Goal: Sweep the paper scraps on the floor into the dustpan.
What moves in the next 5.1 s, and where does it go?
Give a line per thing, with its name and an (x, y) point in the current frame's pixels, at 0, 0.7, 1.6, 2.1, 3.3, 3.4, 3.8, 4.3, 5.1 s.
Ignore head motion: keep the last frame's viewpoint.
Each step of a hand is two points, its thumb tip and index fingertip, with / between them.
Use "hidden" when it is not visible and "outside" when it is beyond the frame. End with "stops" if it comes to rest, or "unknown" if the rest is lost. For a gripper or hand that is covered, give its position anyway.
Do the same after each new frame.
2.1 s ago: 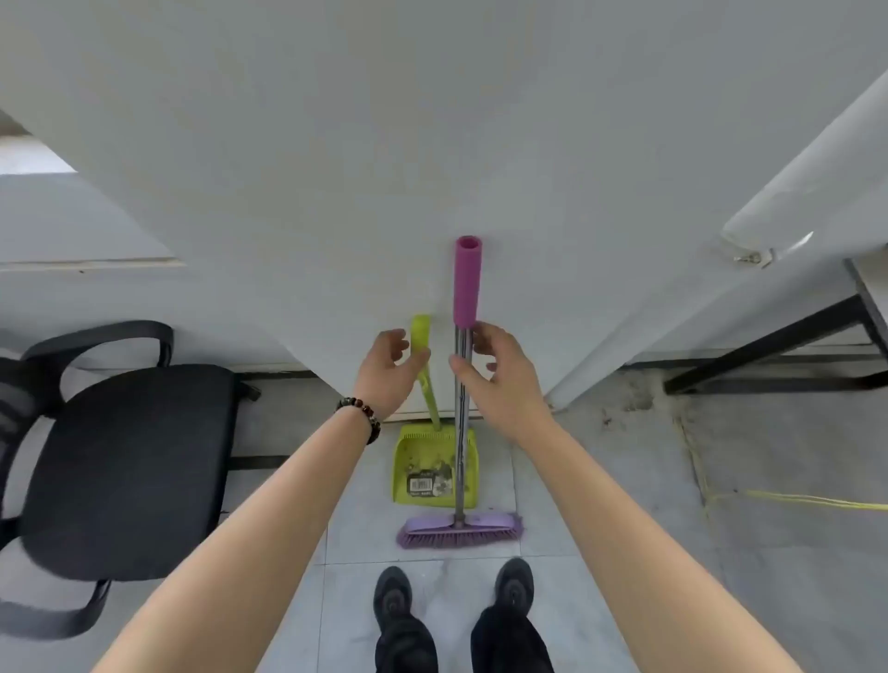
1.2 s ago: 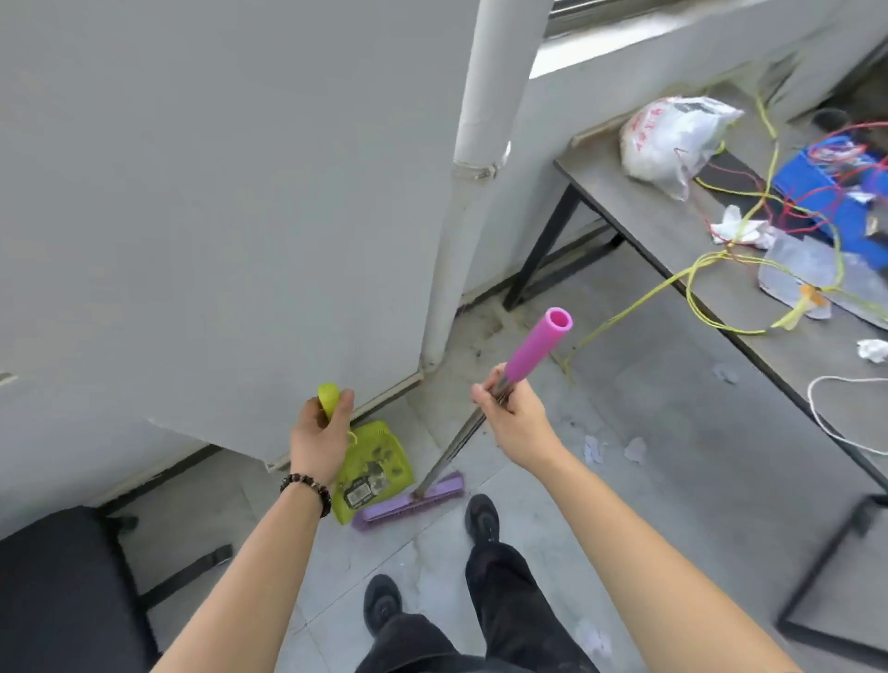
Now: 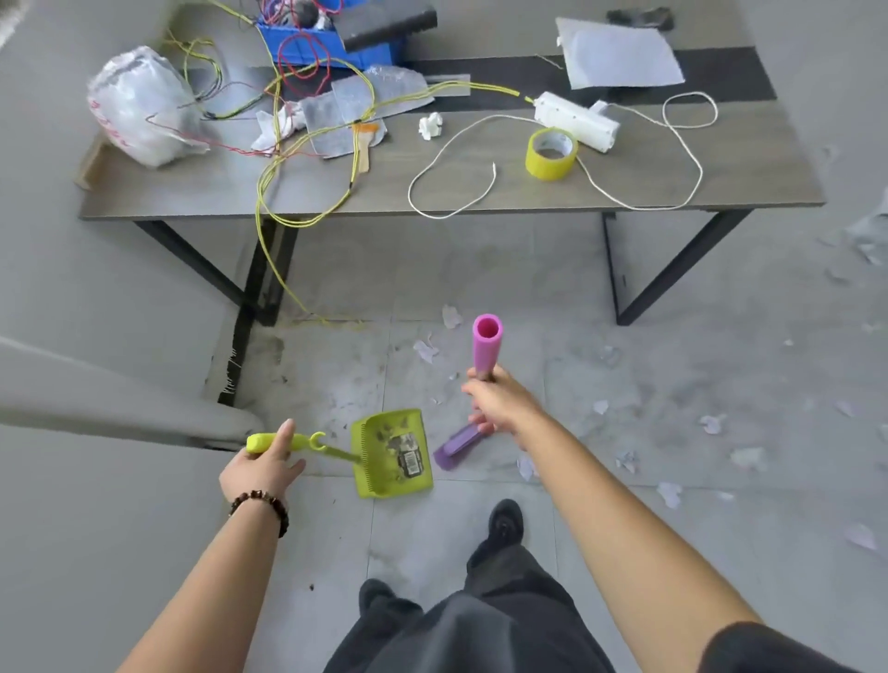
purple broom with metal handle: (481, 395) (432, 517) (445, 366) (476, 460) (436, 463) (429, 457) (393, 547) (427, 484) (418, 554)
lime green long-handled dustpan: (380, 454) (296, 515) (339, 404) (352, 402) (343, 468) (338, 477) (304, 497) (296, 497) (309, 510)
crumpled white paper scrap: (425, 351) (425, 351) (425, 351) (425, 351) (425, 351) (425, 351) (394, 400) (354, 462) (359, 466)
left hand: (292, 419)/(289, 444) (252, 514)/(243, 508) (290, 451)/(285, 466) (303, 422)/(301, 433) (272, 470)/(259, 480) (269, 491)/(260, 498) (254, 489)/(248, 495) (242, 498)/(242, 504) (257, 501)/(258, 507)
right hand: (472, 382)/(467, 378) (425, 529)/(428, 535) (449, 377)/(448, 396) (487, 498)/(490, 526) (436, 483)/(429, 498) (430, 486)/(423, 498) (398, 591)/(396, 600) (423, 504)/(420, 513) (436, 589)/(449, 601)

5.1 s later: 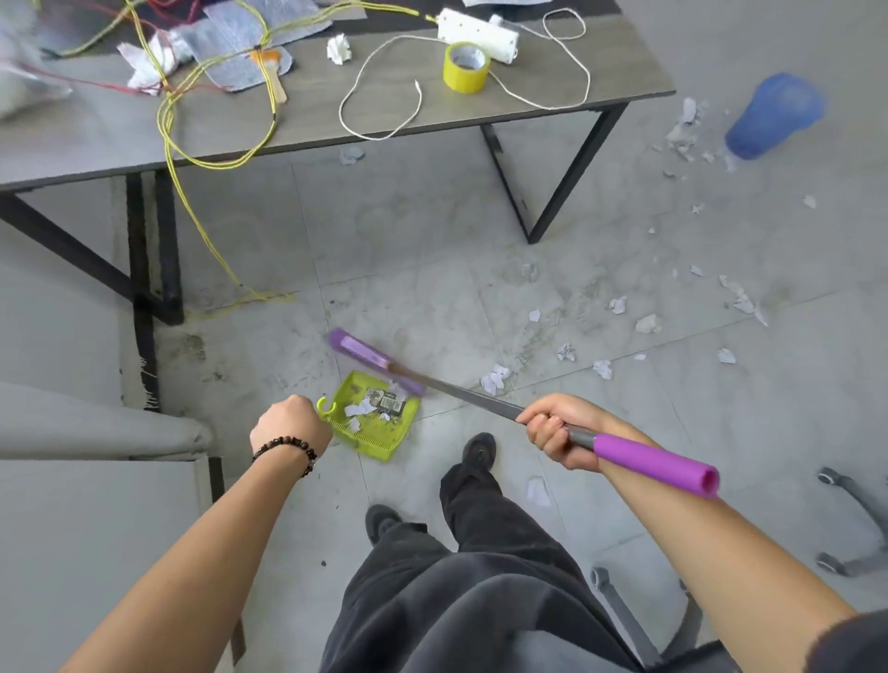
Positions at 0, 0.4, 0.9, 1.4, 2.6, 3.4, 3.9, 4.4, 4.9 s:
purple broom with metal handle: (493, 404) (509, 388) (511, 470) (544, 417) (638, 625) (689, 654) outside (702, 602) (616, 395)
lime green long-handled dustpan: (368, 416) (377, 445) (393, 477) (426, 482) (421, 561) (578, 577) (556, 591) (539, 522) (510, 376)
crumpled white paper scrap: (359, 408) (366, 433) hidden hidden hidden hidden hidden hidden hidden
flat white paper scrap: (537, 491) (537, 491) (537, 491) (537, 491) (537, 491) (537, 491) (561, 604) (552, 534) (520, 387)
left hand: (310, 426)/(312, 433) (302, 462)/(295, 475) (325, 499)/(317, 508) (352, 519)/(343, 540) (357, 574)/(357, 589) (515, 574)/(513, 572) (484, 553)/(486, 556) (452, 521)/(451, 542) (448, 367)/(445, 375)
right hand: (520, 422)/(542, 416) (514, 414)/(529, 407) (539, 490)/(547, 481) (551, 440)/(571, 436) (637, 658)/outside outside outside (688, 640)/(704, 632) (610, 410)/(605, 412)

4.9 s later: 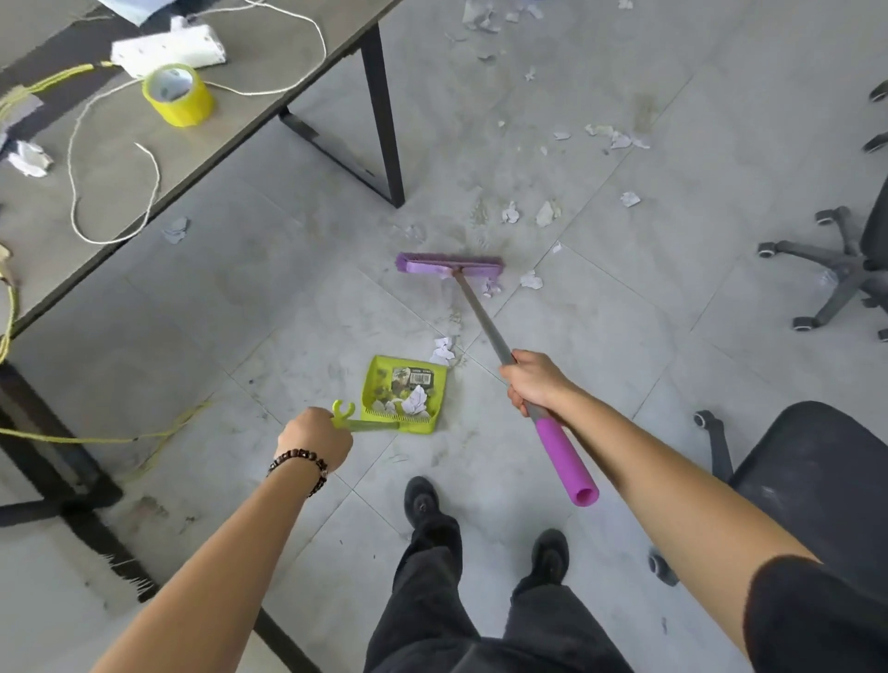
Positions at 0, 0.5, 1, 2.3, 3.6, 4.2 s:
purple broom with metal handle: (504, 354) (423, 297) (508, 418) (509, 429) (496, 457) (588, 324)
lime green long-handled dustpan: (400, 397) (362, 358) (372, 377) (388, 416) (372, 434) (453, 337)
flat white paper scrap: (415, 401) (372, 361) (387, 382) hidden hidden hidden
left hand: (330, 434)/(334, 441) (333, 404)/(331, 410) (330, 417)/(337, 419) (311, 435)/(317, 441) (306, 432)/(310, 437) (394, 342)/(398, 349)
right hand: (505, 372)/(503, 377) (433, 310)/(428, 316) (532, 441)/(536, 467) (521, 445)/(525, 464) (514, 456)/(517, 472) (589, 342)/(590, 358)

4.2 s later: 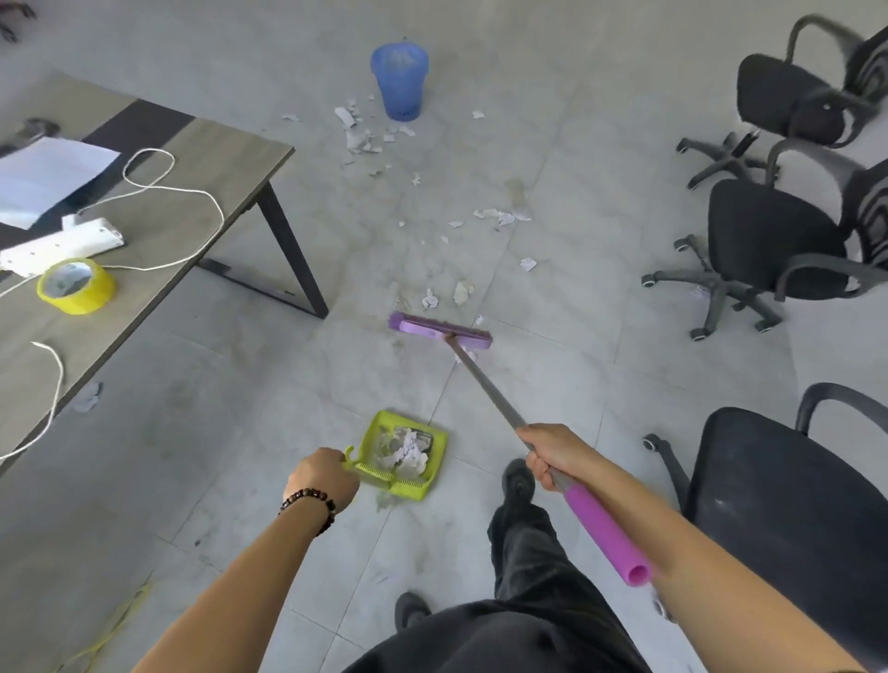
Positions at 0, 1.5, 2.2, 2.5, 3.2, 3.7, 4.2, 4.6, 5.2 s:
purple broom with metal handle: (511, 416) (543, 294) (510, 311) (486, 311) (486, 328) (448, 389) (422, 407) (436, 359) (549, 241)
lime green long-handled dustpan: (397, 457) (437, 307) (425, 313) (419, 316) (392, 338) (334, 407) (349, 431) (366, 392) (473, 230)
left hand: (340, 480)/(346, 485) (389, 322)/(393, 329) (390, 322)/(392, 323) (387, 326)/(390, 328) (324, 348)/(326, 353) (254, 426)/(260, 435) (268, 438)/(277, 445) (300, 411)/(309, 416) (413, 259)/(417, 267)
right hand: (517, 432)/(521, 448) (554, 308)/(552, 314) (523, 309)/(523, 321) (489, 325)/(497, 331) (490, 351)/(499, 351) (446, 412)/(447, 411) (429, 406)/(423, 420) (448, 366)/(444, 376) (545, 272)/(560, 260)

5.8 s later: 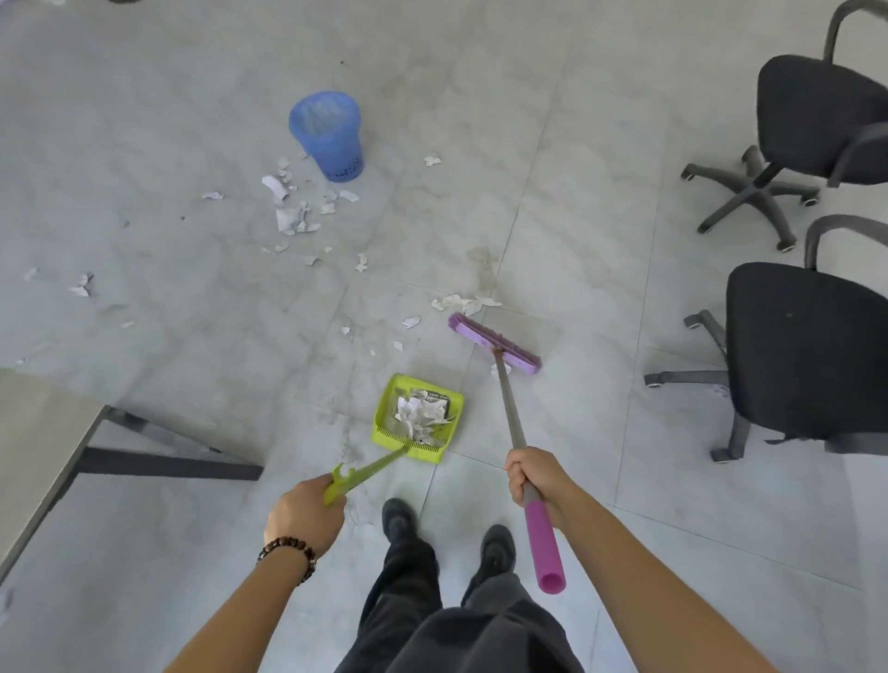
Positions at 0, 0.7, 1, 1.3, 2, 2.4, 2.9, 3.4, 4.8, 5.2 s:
purple broom with metal handle: (516, 430) (481, 273) (504, 211) (505, 233) (493, 322) (498, 319) (467, 323) (494, 317) (379, 245) (377, 241)
lime green long-handled dustpan: (415, 420) (385, 325) (415, 301) (427, 291) (401, 317) (392, 329) (394, 330) (388, 364) (334, 346) (338, 315)
long torn paper scrap: (466, 304) (466, 304) (466, 304) (466, 304) (432, 274) hidden hidden hidden hidden hidden
left hand: (336, 486)/(342, 499) (339, 363)/(346, 367) (355, 348)/(369, 352) (371, 341)/(380, 343) (352, 358)/(360, 360) (351, 354)/(359, 358) (345, 357)/(356, 357) (324, 396)/(337, 395) (305, 416)/(312, 414) (307, 392)/(308, 388)
right hand: (509, 474)/(514, 467) (484, 304)/(498, 290) (503, 227)/(507, 231) (500, 250)/(503, 252) (509, 341)/(500, 336) (518, 334)/(502, 323) (480, 347)/(474, 332) (505, 341)/(512, 326) (397, 259)/(392, 263) (390, 246)/(386, 253)

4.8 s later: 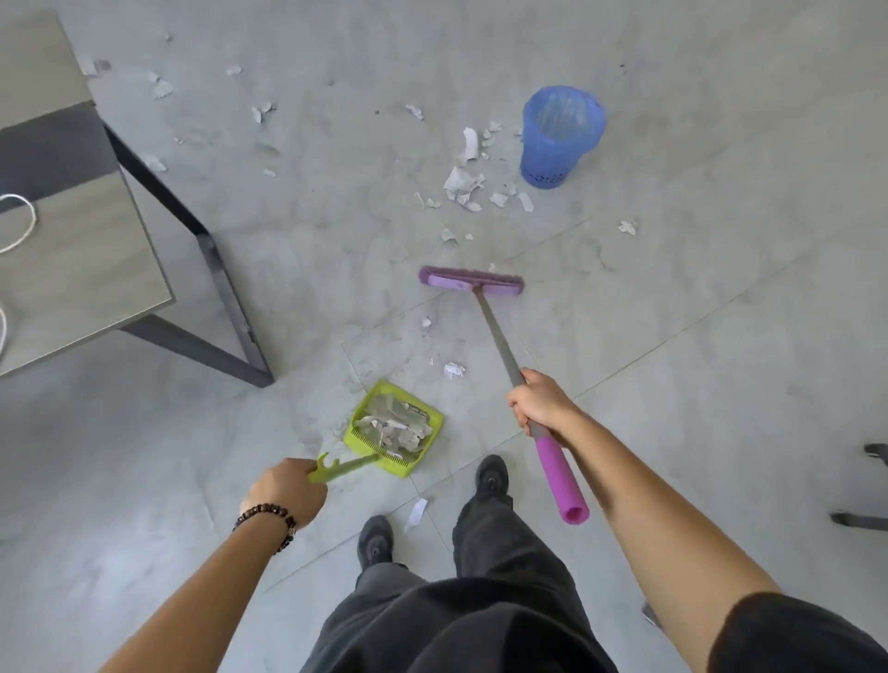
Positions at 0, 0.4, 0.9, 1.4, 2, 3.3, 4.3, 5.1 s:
purple broom with metal handle: (513, 372) (513, 329) (501, 486) (445, 640) outside outside (493, 524) (497, 271)
lime green long-handled dustpan: (391, 432) (420, 385) (388, 452) (268, 633) outside outside (393, 502) (425, 261)
left hand: (311, 489)/(318, 495) (331, 464)/(337, 450) (311, 479)/(318, 481) outside outside outside (298, 538)/(307, 546) (353, 309)/(362, 312)
right hand: (519, 406)/(511, 398) (522, 350)/(513, 345) (523, 524)/(513, 490) outside/(459, 645) outside outside (507, 555)/(519, 547) (500, 304)/(514, 290)

